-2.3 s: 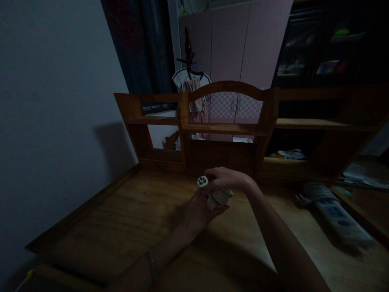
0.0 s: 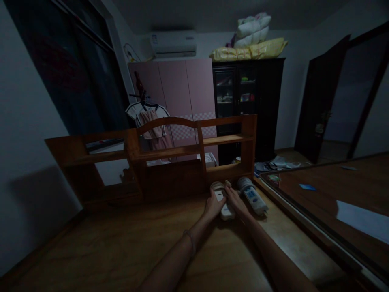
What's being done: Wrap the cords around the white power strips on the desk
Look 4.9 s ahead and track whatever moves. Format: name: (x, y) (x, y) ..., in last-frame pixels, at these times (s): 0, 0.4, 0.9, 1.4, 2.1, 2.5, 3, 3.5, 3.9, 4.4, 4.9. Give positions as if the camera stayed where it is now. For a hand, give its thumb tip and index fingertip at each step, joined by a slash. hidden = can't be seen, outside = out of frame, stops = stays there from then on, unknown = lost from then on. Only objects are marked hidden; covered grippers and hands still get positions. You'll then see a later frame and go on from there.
left hand: (226, 197)/(214, 188) (227, 197)/(212, 188) (227, 197)/(211, 190) (211, 208)/(207, 206) (167, 209)/(164, 218) (168, 212)/(162, 224) stops

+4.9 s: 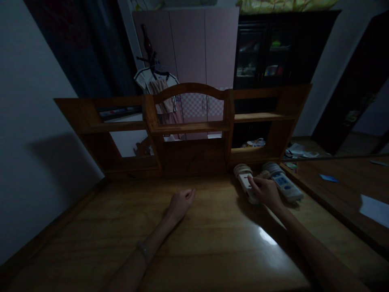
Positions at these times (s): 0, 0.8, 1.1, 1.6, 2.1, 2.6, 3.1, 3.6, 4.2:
right hand: (250, 179)/(250, 186) (250, 179)/(250, 187) (250, 179)/(250, 187) (250, 179)/(251, 188) (250, 180)/(250, 187) (250, 179)/(250, 187) (249, 179)/(250, 187) (249, 179)/(250, 187) (257, 177)/(258, 177)

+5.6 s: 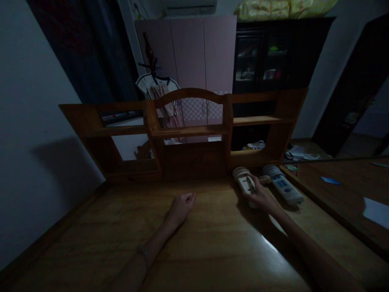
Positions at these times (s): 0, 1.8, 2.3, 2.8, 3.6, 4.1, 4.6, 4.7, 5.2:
white power strip with cream cord: (247, 186) (203, 194) (205, 193) (207, 192) stops
left hand: (195, 195)/(191, 205) (197, 199)/(194, 185) (195, 196)/(195, 185) (193, 193)/(190, 178) stops
right hand: (246, 192)/(249, 175) (215, 215)/(208, 189) (213, 214)/(212, 186) (212, 210)/(213, 184) (215, 210)/(211, 185) (214, 208)/(215, 181) (217, 207)/(215, 181) (216, 208)/(215, 182) (216, 208)/(213, 183)

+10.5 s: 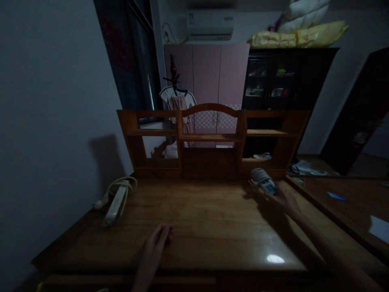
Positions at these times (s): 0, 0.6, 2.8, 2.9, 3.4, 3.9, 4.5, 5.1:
white power strip with blue sockets: (256, 198) (198, 221) (148, 196) stops
left hand: (170, 227)/(171, 229) (192, 231)/(188, 212) (171, 167)/(164, 164) (181, 166)/(176, 163) (208, 185)/(208, 190) (208, 185)/(206, 190) (210, 189)/(212, 189) (207, 193)/(210, 194)

